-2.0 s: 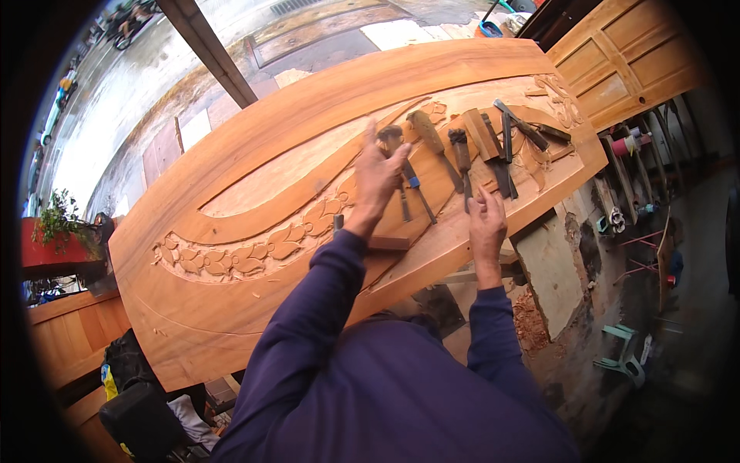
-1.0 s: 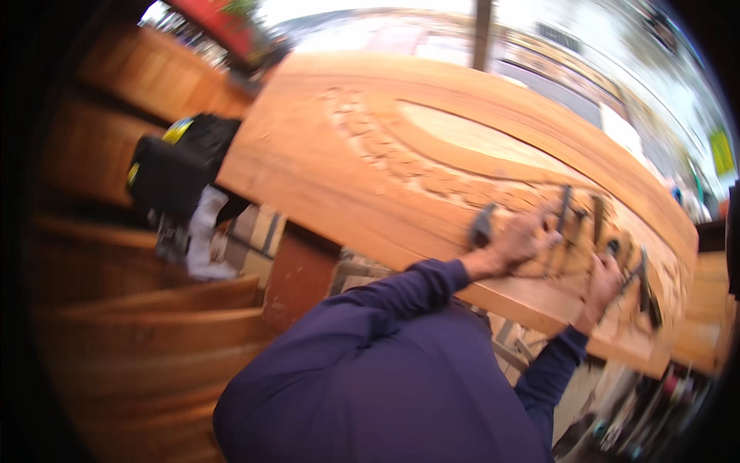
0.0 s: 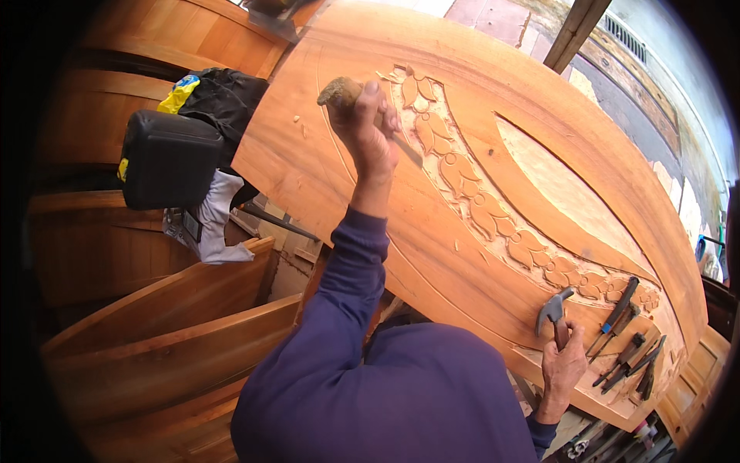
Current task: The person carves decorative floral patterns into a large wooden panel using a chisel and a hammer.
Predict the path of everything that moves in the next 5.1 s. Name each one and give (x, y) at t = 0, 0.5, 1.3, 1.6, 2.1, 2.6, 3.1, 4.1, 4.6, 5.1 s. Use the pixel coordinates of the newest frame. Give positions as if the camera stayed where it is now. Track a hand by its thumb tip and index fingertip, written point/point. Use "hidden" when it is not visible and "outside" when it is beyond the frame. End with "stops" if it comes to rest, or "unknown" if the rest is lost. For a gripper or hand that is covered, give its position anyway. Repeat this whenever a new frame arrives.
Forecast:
wide chisel with worn wooden handle: (368, 113) (375, 109) (384, 95) (404, 102) (392, 114) (413, 118) (393, 116) (406, 83) (396, 105) (406, 120)
claw hammer with wooden handle: (558, 321) (566, 301) hidden (387, 44) (508, 7) (404, 84) outside (539, 87) hidden (376, 106)
left hand: (370, 85)/(367, 89) (370, 75)/(370, 85) (402, 72)/(396, 83) (434, 90)/(424, 85) (415, 94)/(407, 103) (427, 102)/(408, 81) (415, 99)/(402, 103) (430, 69)/(416, 80) (419, 88)/(407, 95) (436, 110)/(422, 101)
right hand: (555, 338)/(569, 326) (553, 312)/(565, 309) (621, 58)/(622, 12) (440, 55)/(377, 33) (487, 39)/outside (455, 95)/(392, 78) unknown

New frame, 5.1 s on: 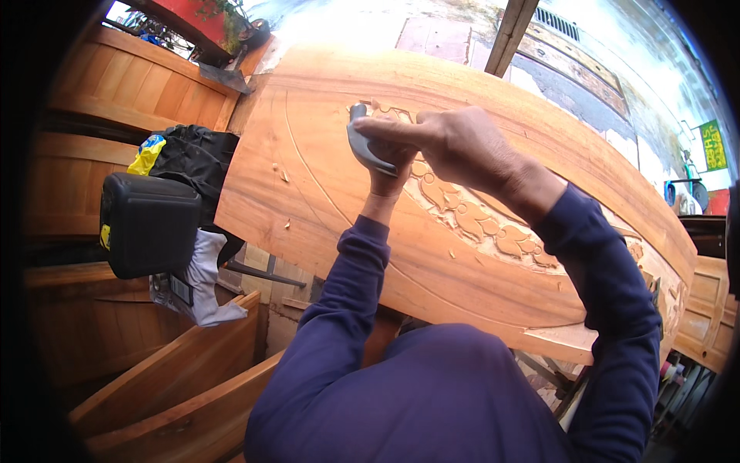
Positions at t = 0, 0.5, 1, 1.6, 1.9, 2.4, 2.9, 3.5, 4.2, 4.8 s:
wide chisel with worn wooden handle: (383, 150) (406, 107) (390, 130) (392, 135) (384, 145) (389, 151) (398, 197) (478, 201) (474, 195) (476, 192)
claw hammer with wooden handle: (379, 141) (449, 106) (497, 73) (479, 64) (451, 84) (412, 114) (536, 190) (549, 282) (553, 236) (538, 228)
left hand: (414, 136)/(401, 130) (433, 106)/(424, 105) (419, 128)/(408, 129) (425, 137)/(413, 141) (417, 143)/(405, 146) (427, 150)/(417, 150) (442, 182)/(425, 177) (518, 212)/(510, 207) (511, 208)/(507, 202) (511, 202)/(504, 197)
right hand: (430, 116)/(398, 106) (469, 119)/(448, 82) (504, 97)/(495, 43) (467, 79)/(464, 19) (502, 19)/outside (441, 125)/(401, 93) (513, 202)/(533, 160) (530, 290)/(539, 280) (533, 236)/(551, 220) (530, 229)/(552, 213)

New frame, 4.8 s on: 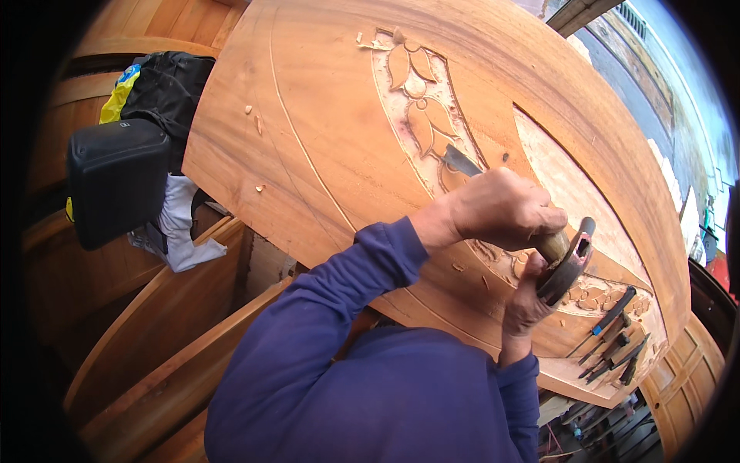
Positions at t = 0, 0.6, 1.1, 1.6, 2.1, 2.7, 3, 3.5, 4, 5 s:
wide chisel with worn wooden handle: (506, 201) (503, 200) (501, 199) (498, 203) (495, 202) (498, 185) (502, 181) (511, 154) (511, 199) (509, 184)
claw hammer with wooden handle: (564, 269) (563, 270) (606, 308) (590, 303) (561, 279) (588, 272) (608, 260) (615, 210) (596, 269) (617, 254)
left hand: (547, 231)/(542, 224) (544, 226)/(538, 221) (543, 221)/(536, 217) (531, 234)/(528, 228) (534, 232)/(526, 225) (547, 204)/(533, 200) (551, 196)/(543, 187) (566, 159)/(551, 146) (565, 212)/(557, 207) (563, 193)/(549, 189)
right hand: (554, 266)/(587, 259) (549, 270)/(584, 261) (557, 274)/(587, 263) (560, 286)/(611, 282) (545, 275)/(571, 261) (558, 256)/(587, 242) (569, 244)/(613, 220) (575, 208)/(619, 180) (564, 266)/(569, 265) (583, 240)/(607, 221)

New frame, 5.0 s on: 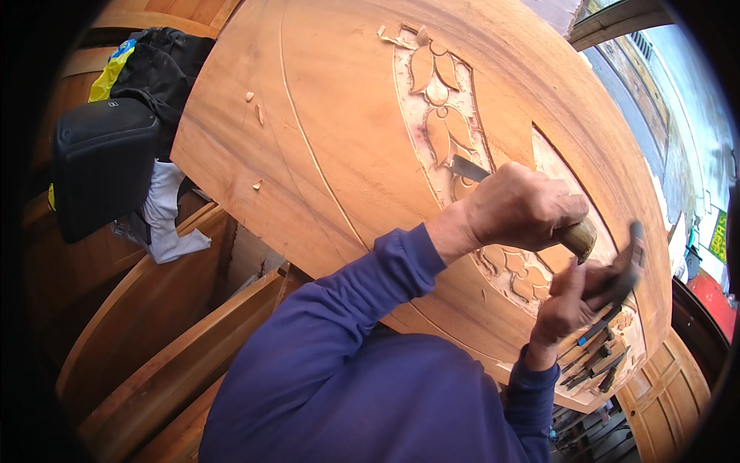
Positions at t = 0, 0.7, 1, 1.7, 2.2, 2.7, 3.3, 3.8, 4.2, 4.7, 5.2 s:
wide chisel with worn wooden handle: (523, 204) (518, 197) (510, 238) (514, 197) (524, 178) (501, 214) (518, 209) (514, 201) (517, 196) (347, 179) (311, 151)
claw hammer with wooden handle: (615, 278) (587, 260) (583, 287) (619, 306) (616, 237) (603, 235) (612, 302) (593, 268) (588, 256) (573, 294) (576, 278)
left hand: (574, 218)/(562, 213) (569, 213)/(555, 207) (558, 254)/(550, 246) (560, 216)/(554, 211) (579, 195)/(568, 178) (550, 204)/(549, 202) (565, 226)/(557, 225) (568, 219)/(556, 216) (563, 215)/(556, 211) (402, 180)/(397, 128) (346, 159)/(311, 112)
right hand: (585, 262)/(608, 246) (563, 255)/(610, 237) (554, 286)/(592, 274) (586, 280)/(615, 269) (593, 239)/(638, 213) (574, 238)/(612, 213) (583, 287)/(611, 276) (569, 257)/(613, 241) (558, 264)/(600, 246) (549, 289)/(568, 278) (552, 277)/(583, 264)

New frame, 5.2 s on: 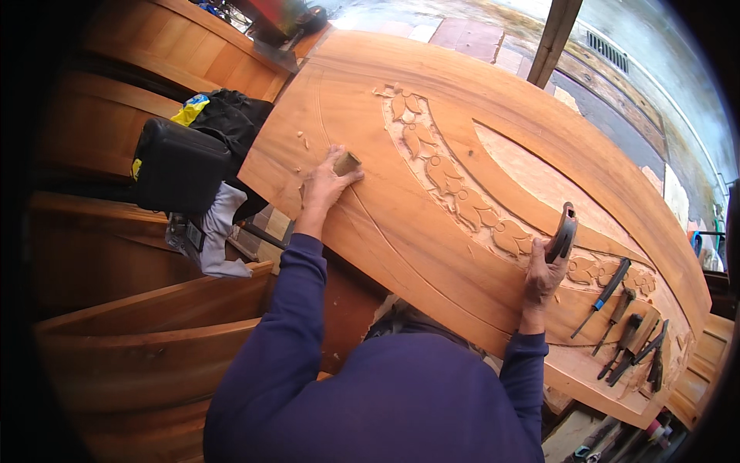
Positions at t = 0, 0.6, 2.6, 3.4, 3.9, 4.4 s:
wide chisel with worn wooden handle: (338, 171) (340, 182) (467, 203) (461, 168) (447, 176) (416, 98)
claw hammer with wooden handle: (561, 237) (564, 250) (562, 271) (545, 210) (538, 222) (550, 258)
left hand: (360, 174)/(338, 148) (362, 182)/(339, 158) (507, 219)/(502, 207) (503, 173)/(492, 165) (488, 178)/(479, 164) (402, 56)/(429, 62)
right hand: (536, 242)/(564, 224) (542, 252)/(549, 246) (538, 274)/(542, 272) (526, 217)/(553, 185) (524, 231)/(550, 200) (528, 265)/(545, 249)

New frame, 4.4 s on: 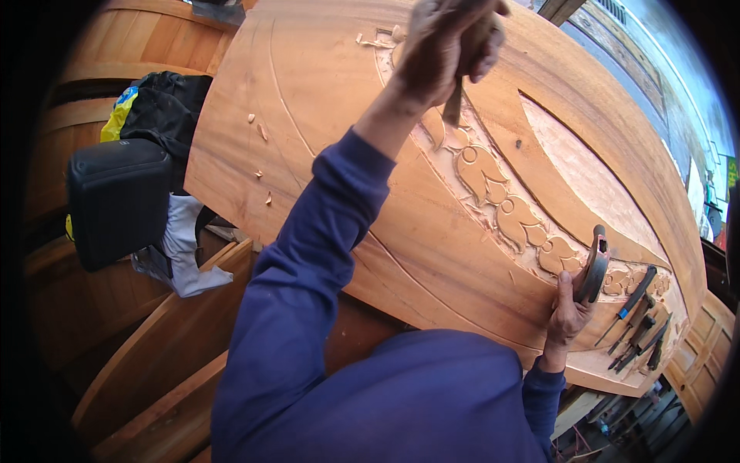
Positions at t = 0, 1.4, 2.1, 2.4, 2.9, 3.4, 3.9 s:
wide chisel with worn wooden handle: (465, 60) (453, 56) (465, 48) (463, 54) (479, 56) (487, 59) (483, 69)
claw hammer with wooden handle: (591, 271) (620, 245) (583, 93) outside (645, 91) hidden (521, 32)
left hand: outside outside/(485, 3) (501, 34)/(498, 35) (517, 49)/(494, 50) (530, 52)/(505, 56) (534, 47)/(507, 52) (542, 70)/(524, 62)
right hand: (567, 276)/(587, 258) (589, 252)/(623, 224) unknown

